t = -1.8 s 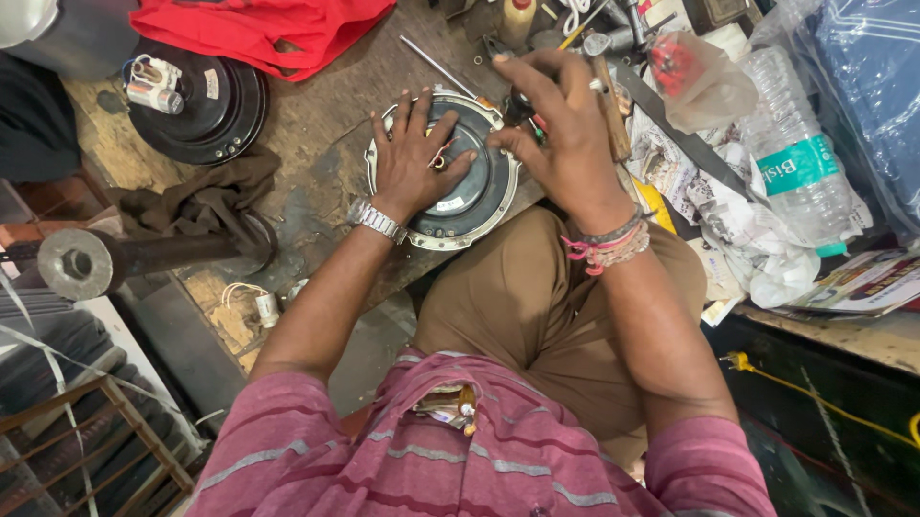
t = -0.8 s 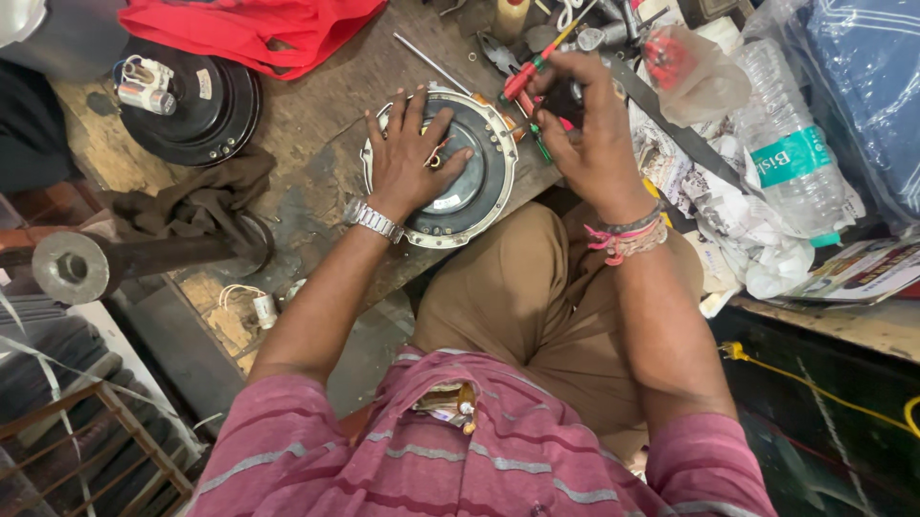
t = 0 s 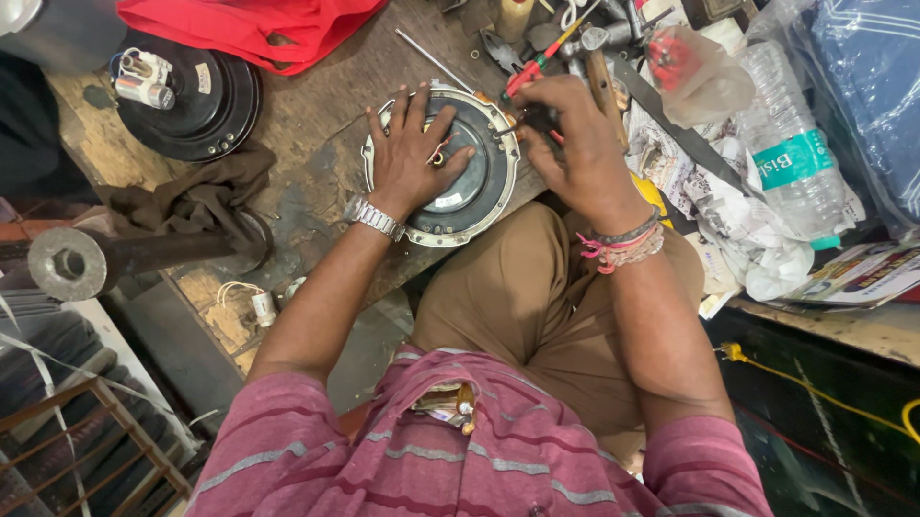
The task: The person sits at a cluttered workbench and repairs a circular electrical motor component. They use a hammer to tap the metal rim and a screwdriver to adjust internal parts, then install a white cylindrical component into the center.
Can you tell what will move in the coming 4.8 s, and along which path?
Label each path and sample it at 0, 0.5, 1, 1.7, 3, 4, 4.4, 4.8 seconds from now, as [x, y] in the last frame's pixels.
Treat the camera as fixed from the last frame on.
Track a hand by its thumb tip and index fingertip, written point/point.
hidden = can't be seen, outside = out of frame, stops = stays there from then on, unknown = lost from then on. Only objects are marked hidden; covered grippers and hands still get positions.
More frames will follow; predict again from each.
black-handled screwdriver: [538, 118] [525, 105] [516, 110] [533, 111] [569, 127] [595, 112] [587, 113] [573, 121]
left hand: [470, 155]/[451, 109] [470, 156]/[451, 110] [472, 154]/[452, 107] [473, 154]/[453, 107] [397, 127]/[391, 65] outside outside outside
right hand: [524, 133]/[523, 92] [506, 126]/[515, 45] [502, 130]/[503, 67] [525, 128]/[529, 73] [566, 132]/[614, 70] [580, 123]/[627, 71] [572, 130]/[607, 76] [560, 142]/[579, 95]

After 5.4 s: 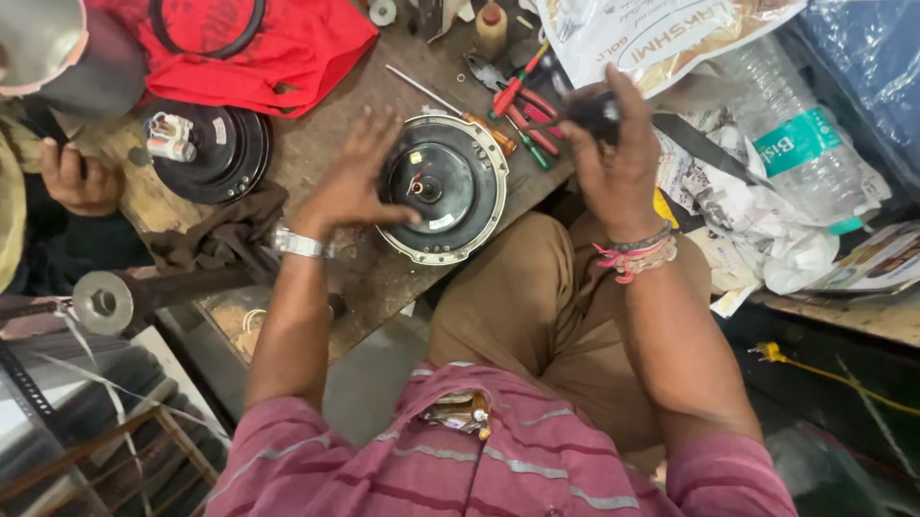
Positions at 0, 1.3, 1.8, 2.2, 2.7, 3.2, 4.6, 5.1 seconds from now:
black-handled screwdriver: [582, 118] [524, 131] [519, 138] [492, 133] [486, 117] [480, 130] [482, 121] [497, 120]
left hand: [419, 211]/[399, 116] [461, 183]/[456, 148] stops
right hand: [566, 126]/[613, 70] [516, 144]/[540, 88] [509, 146]/[523, 92] [480, 147]/[483, 88] [480, 137]/[484, 77] [472, 147]/[459, 86] [475, 139]/[470, 80] [480, 135]/[476, 84]

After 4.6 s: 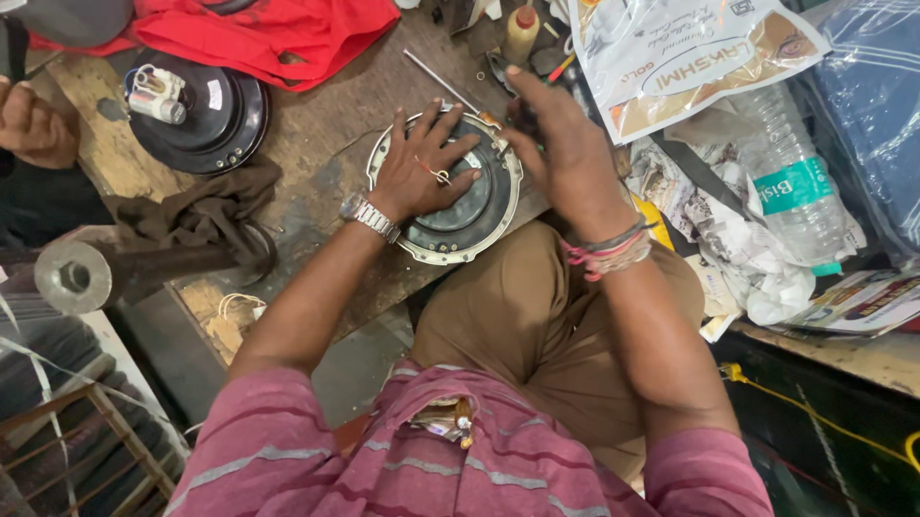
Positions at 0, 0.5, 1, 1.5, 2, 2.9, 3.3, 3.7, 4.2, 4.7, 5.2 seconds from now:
black-handled screwdriver: [520, 119] [537, 120] [519, 106] [534, 132] [540, 107] [561, 118] [573, 149] [555, 137] [553, 116] [548, 123] [533, 108]
left hand: [474, 180]/[474, 143] [474, 180]/[475, 141] [475, 179]/[479, 137] [477, 171]/[480, 143] [475, 170]/[478, 140] [466, 168]/[427, 141] [466, 170]/[468, 140] stops
right hand: [508, 137]/[518, 75] [514, 133]/[523, 80] [507, 129]/[488, 123] [553, 82]/[538, 105] [541, 97]/[520, 103] [596, 55]/[584, 73] [595, 122]/[576, 128] [566, 110]/[553, 110] [548, 98]/[555, 78] [550, 101]/[542, 86] [531, 120]/[504, 126]

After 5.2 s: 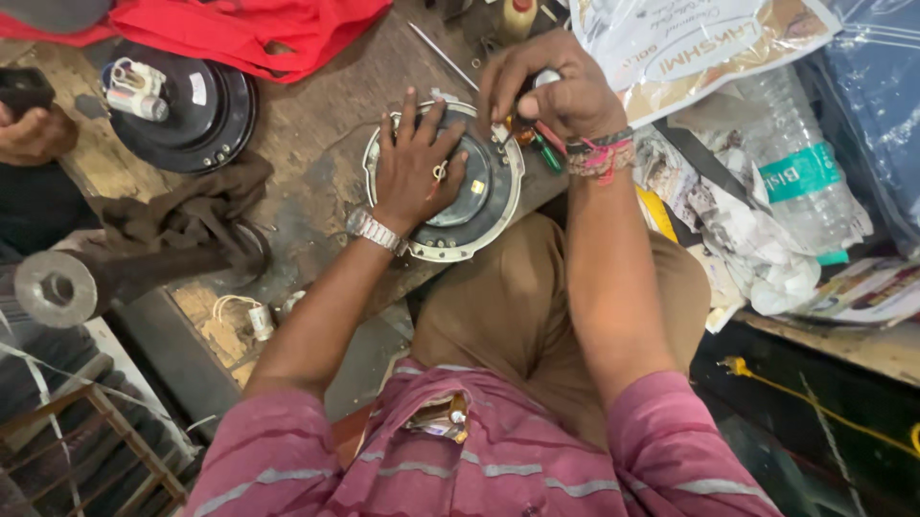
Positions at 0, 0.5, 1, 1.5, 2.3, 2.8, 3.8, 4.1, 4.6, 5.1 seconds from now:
black-handled screwdriver: [535, 98] [528, 113] [583, 156] [559, 140] [532, 130] [531, 122] [519, 43] [512, 80] [594, 141] [599, 144]
left hand: [461, 157]/[462, 123] [461, 158]/[465, 128] [469, 159]/[412, 120] [462, 162]/[454, 126] [464, 162]/[455, 126] [463, 161]/[454, 125] [456, 152]/[449, 115] [448, 162]/[440, 129] [458, 171]/[439, 122] [437, 193]/[429, 153]
right hand: [533, 111]/[503, 116] [562, 56]/[540, 70] [587, 117]/[584, 131] [577, 107]/[564, 114] [526, 118]/[518, 127] [535, 73]/[520, 92] [515, 32]/[518, 52] [524, 38]/[517, 58] [584, 160]/[600, 140] [589, 169]/[631, 105]

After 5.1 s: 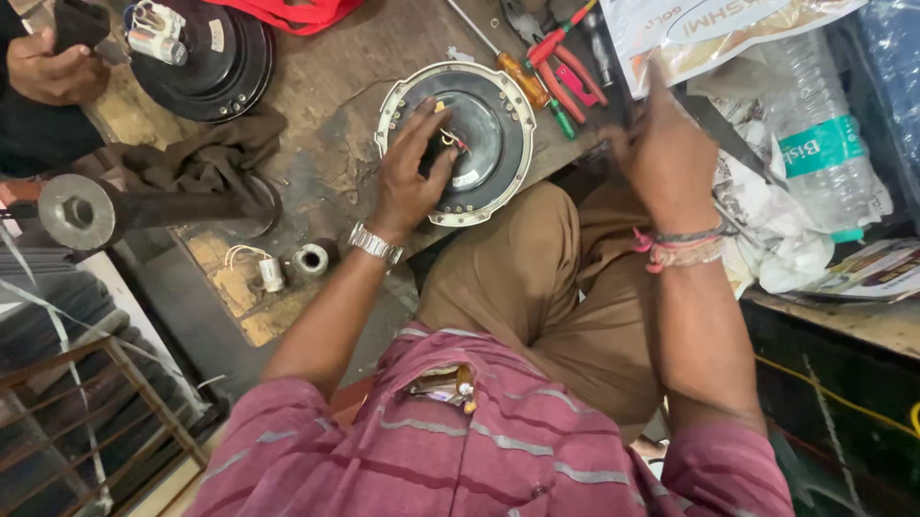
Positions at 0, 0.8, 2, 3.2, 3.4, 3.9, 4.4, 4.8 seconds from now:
black-handled screwdriver: [618, 101] [600, 114] [622, 47] outside stops
wooden-handled hammer: hidden hidden [651, 160] [523, 146] [498, 143] [506, 124] [517, 137] [512, 138]
left hand: [452, 153]/[445, 111] [479, 178]/[438, 121] [481, 194]/[458, 97] [481, 194]/[440, 84] [482, 195]/[440, 84] [481, 200]/[436, 88] [488, 182]/[427, 80] [476, 197]/[430, 96]
right hand: [606, 134]/[654, 65] [575, 184]/[586, 147] [620, 85]/[649, 71] [531, 191]/[545, 145] [507, 189]/[514, 144] [519, 179]/[526, 131] [523, 186]/[529, 137] [518, 191]/[529, 143]

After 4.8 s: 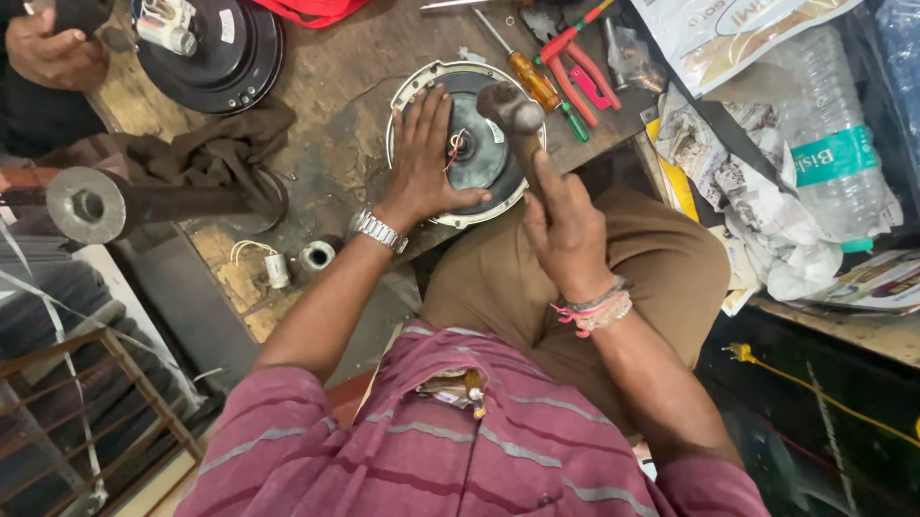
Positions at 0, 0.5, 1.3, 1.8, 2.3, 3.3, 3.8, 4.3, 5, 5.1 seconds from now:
round motor housing with white rim: [466, 145] [466, 151] [469, 150] [481, 130] [476, 130] [486, 137] [484, 129] [484, 137] [513, 230] [515, 228]
wooden-handled hammer: [528, 146] [508, 159] [550, 138] [538, 128] [549, 123] [609, 84] [644, 101] stops
left hand: [486, 200]/[445, 98] [487, 202]/[441, 100] [493, 198]/[465, 83] [514, 171]/[468, 63] [512, 171]/[462, 61] [483, 136]/[471, 123] [483, 167]/[441, 155] [492, 129]/[484, 113] [568, 268]/[521, 250] [578, 261]/[527, 242]
right hand: [530, 199]/[544, 152] [520, 209]/[519, 159] [549, 186]/[563, 138] [541, 180]/[554, 132] [551, 184]/[569, 137] [600, 148]/[586, 100] [558, 160]/[544, 121] [575, 157]/[581, 131] [491, 162]/[502, 147] [491, 158]/[500, 142]

